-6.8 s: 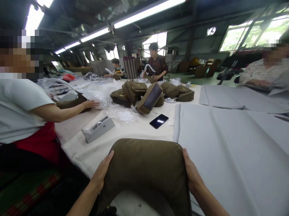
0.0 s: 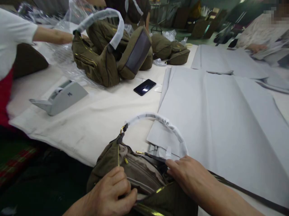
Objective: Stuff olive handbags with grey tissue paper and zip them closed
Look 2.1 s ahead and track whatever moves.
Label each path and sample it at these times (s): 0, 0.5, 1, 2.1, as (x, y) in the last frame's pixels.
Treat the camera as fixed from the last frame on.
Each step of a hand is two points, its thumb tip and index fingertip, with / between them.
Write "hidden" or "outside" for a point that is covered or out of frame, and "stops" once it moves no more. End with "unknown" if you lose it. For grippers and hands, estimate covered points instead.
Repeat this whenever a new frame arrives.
olive handbag with wrapped handle: (141, 183) (137, 185) (127, 163) (87, 140)
coiled black strap: hidden hidden (128, 124) (124, 114)
right hand: (170, 171)/(169, 171) (161, 165)/(159, 161) (127, 118)/(126, 114) (176, 136)/(176, 138)

